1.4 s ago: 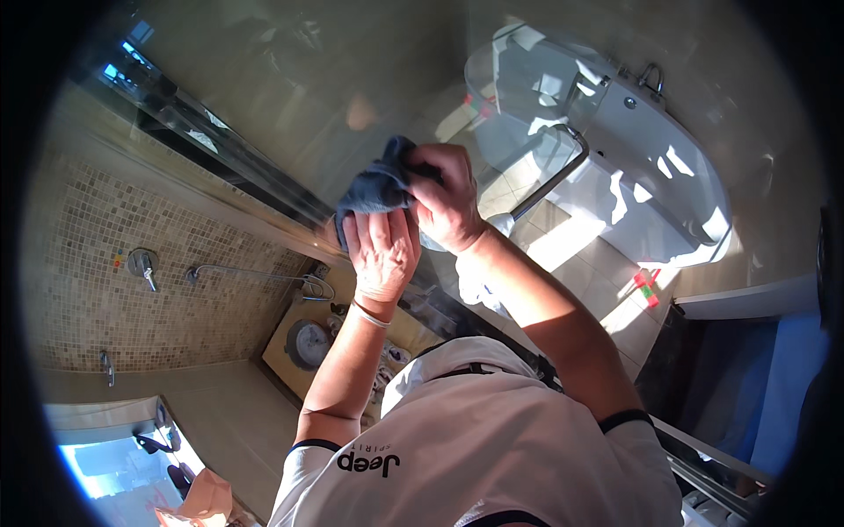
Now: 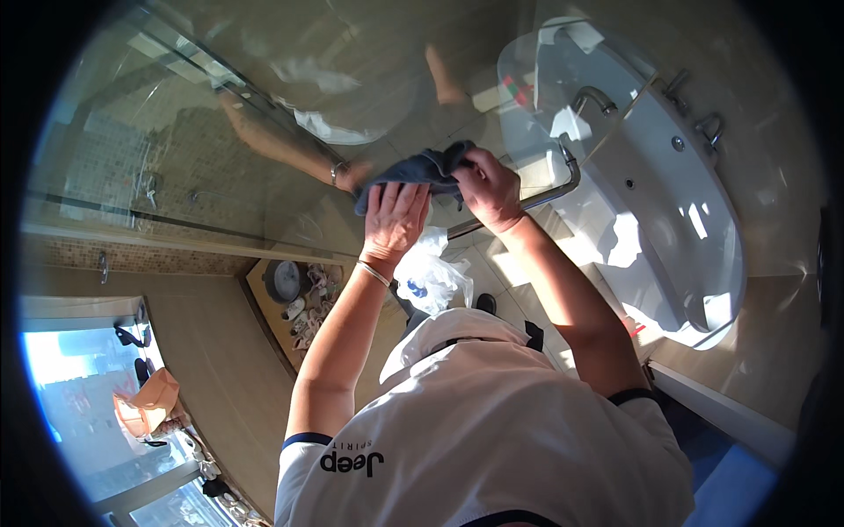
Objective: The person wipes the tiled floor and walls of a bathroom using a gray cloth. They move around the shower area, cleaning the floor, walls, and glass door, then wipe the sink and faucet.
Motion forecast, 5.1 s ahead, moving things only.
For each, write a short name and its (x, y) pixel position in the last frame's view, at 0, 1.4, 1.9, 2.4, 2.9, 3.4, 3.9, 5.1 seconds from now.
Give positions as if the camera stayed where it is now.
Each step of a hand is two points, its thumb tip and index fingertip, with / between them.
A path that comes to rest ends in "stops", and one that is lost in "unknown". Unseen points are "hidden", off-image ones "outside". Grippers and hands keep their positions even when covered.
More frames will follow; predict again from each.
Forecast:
dark gray cloth: (419, 171) (551, 140) (615, 73) (553, 89) (475, 152) (419, 176) (364, 135) (211, 173)
left hand: (425, 198)/(421, 175) (537, 168)/(551, 148) (604, 120)/(618, 93) (532, 141)/(546, 107) (451, 195)/(458, 166) (408, 204)/(406, 185) (384, 165)/(348, 142) (236, 196)/(181, 203)
right hand: (458, 174)/(447, 168) (559, 155)/(573, 139) (628, 104)/(637, 89) (571, 110)/(578, 95) (483, 163)/(495, 137) (435, 185)/(421, 177) (386, 157)/(365, 144) (239, 201)/(198, 203)

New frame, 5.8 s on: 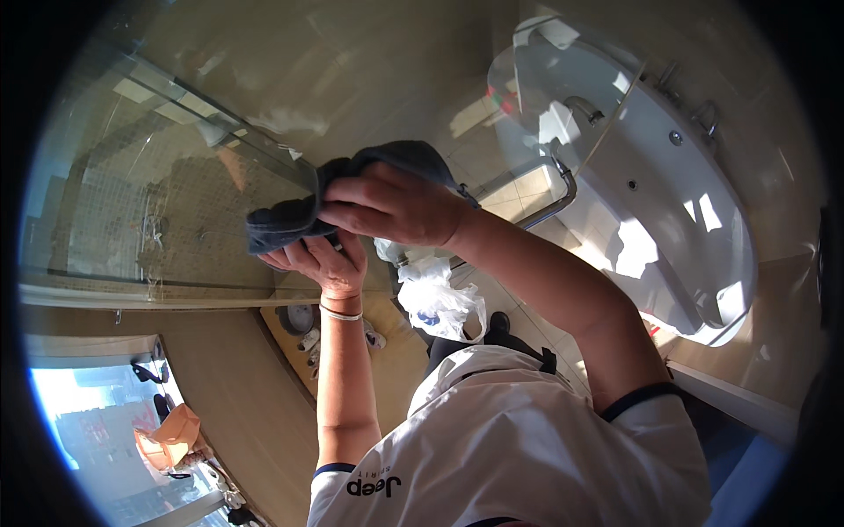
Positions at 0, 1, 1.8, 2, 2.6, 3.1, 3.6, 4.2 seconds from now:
dark gray cloth: (330, 191) (495, 141) (477, 131) (481, 165) (572, 188) (619, 218) (588, 190) (612, 224)
left hand: (345, 222)/(309, 210) (479, 187)/(484, 152) (474, 178)/(465, 148) (466, 191)/(463, 174) (561, 216)/(556, 187) (614, 232)/(620, 220) (592, 208)/(586, 193) (616, 244)/(613, 228)
right hand: (358, 218)/(321, 214) (526, 152)/(529, 138) (494, 150)/(506, 133) (500, 182)/(499, 167) (586, 203)/(593, 182) (630, 228)/(631, 217) (596, 214)/(591, 198) (620, 243)/(618, 234)

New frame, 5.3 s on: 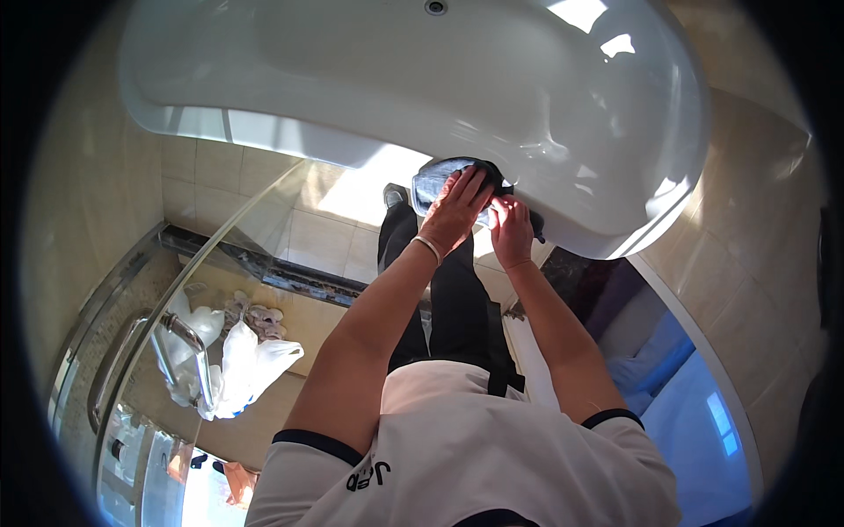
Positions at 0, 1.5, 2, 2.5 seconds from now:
dark gray cloth: (472, 178) (457, 161) (277, 237) (207, 257)
left hand: (475, 206)/(488, 183) (447, 194)/(459, 172) (304, 244)/(269, 246) (191, 347)/(183, 352)
right hand: (490, 209)/(491, 194) (466, 186)/(465, 174) (292, 242)/(282, 220) (210, 268)/(203, 287)

